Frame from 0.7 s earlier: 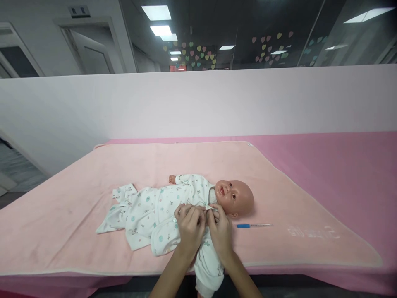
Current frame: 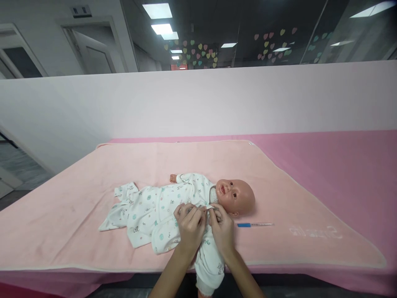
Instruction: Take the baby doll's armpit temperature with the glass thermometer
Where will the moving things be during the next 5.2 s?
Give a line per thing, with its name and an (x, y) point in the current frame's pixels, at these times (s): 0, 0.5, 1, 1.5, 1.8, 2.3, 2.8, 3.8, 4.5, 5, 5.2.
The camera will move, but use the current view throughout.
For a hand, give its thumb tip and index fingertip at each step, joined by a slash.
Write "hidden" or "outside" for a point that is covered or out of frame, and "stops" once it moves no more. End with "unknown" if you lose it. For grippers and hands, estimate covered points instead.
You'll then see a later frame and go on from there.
left hand: (203, 209)/(204, 219) (204, 210)/(203, 221) (204, 210)/(203, 221) (192, 213)/(194, 204) (190, 215)/(193, 207) (189, 216)/(192, 212) (187, 215)/(191, 213) (189, 220)/(192, 224) (189, 222)/(191, 229) (186, 214)/(188, 208) (186, 215)/(188, 211)
right hand: (212, 210)/(208, 208) (211, 210)/(207, 208) (210, 212)/(205, 209) (218, 209)/(215, 207) (199, 213)/(201, 205) (194, 215)/(194, 217) (193, 214)/(192, 220) (195, 214)/(196, 218) (192, 220)/(188, 212) stops

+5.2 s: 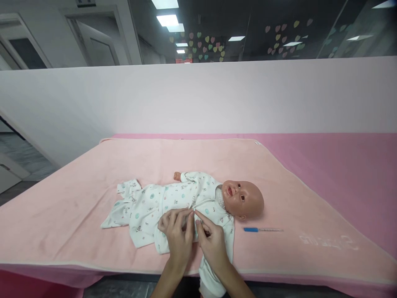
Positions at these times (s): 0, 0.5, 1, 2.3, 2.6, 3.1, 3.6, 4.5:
left hand: (191, 216)/(193, 212) (190, 218)/(193, 213) (191, 219)/(194, 214) (176, 222)/(178, 220) (177, 224)/(180, 222) (178, 226)/(183, 220) (181, 227)/(185, 224) (200, 205)/(203, 203)
right hand: (197, 221)/(192, 211) (196, 222)/(193, 210) (196, 223)/(193, 211) (180, 224)/(180, 230) (179, 222)/(181, 229) (183, 220)/(182, 226) (186, 223)/(186, 226) (282, 238)/(277, 229)

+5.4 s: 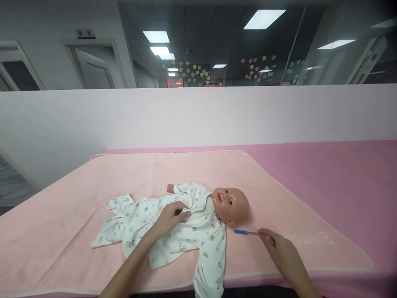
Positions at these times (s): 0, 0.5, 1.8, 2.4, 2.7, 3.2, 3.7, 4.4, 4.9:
white patterned baby shirt: (188, 223) (177, 221) (183, 220) (187, 221) stops
left hand: (189, 210)/(191, 216) (180, 173)/(175, 179) (187, 183)/(187, 176) (185, 214)/(190, 208) (188, 182)/(185, 189) (187, 185)/(184, 195) (186, 184)/(183, 195) (185, 184)/(182, 193) (171, 183)/(174, 192)

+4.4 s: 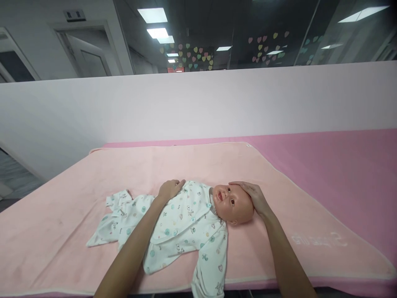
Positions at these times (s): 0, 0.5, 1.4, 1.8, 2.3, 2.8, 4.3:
left hand: (184, 180)/(181, 189) (169, 179)/(172, 189) (174, 182)/(170, 193) (177, 184)/(169, 195) (177, 184)/(169, 196) (177, 184)/(170, 196) (198, 194)/(198, 202)
right hand: (240, 183)/(231, 185) (246, 181)/(237, 181) (243, 182)/(233, 181) (240, 183)/(231, 183) (238, 185)/(229, 185) (240, 184)/(231, 183) (230, 183)/(225, 186)

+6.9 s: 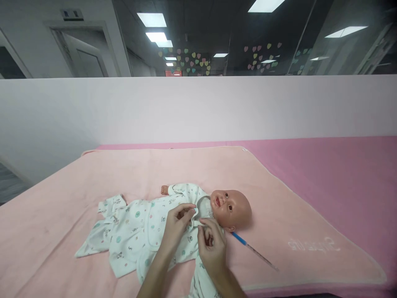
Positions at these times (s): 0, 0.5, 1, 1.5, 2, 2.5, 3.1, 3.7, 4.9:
left hand: (197, 210)/(198, 208) (199, 219)/(204, 218) (203, 223)/(204, 217) (197, 221)/(202, 219) (196, 222)/(196, 223) (196, 222)/(197, 220) (196, 224)/(199, 224) (190, 235)/(191, 227) (179, 236)/(184, 225)
right hand: (202, 229)/(199, 223) (205, 225)/(201, 219) (205, 225)/(201, 220) (205, 224)/(202, 223) (201, 229)/(197, 222) (201, 228)/(197, 221) (204, 229)/(198, 224) (203, 229)/(194, 223) (190, 234)/(182, 232)

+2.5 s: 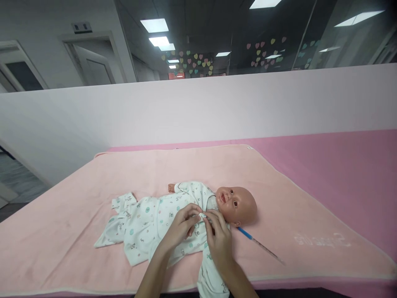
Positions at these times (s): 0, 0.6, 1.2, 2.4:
left hand: (201, 215)/(202, 214) (202, 217)/(205, 217) (196, 227)/(197, 220) (186, 227)/(191, 217)
right hand: (207, 220)/(203, 214) (209, 221)/(203, 216) (208, 221)/(200, 216) (196, 225)/(189, 224)

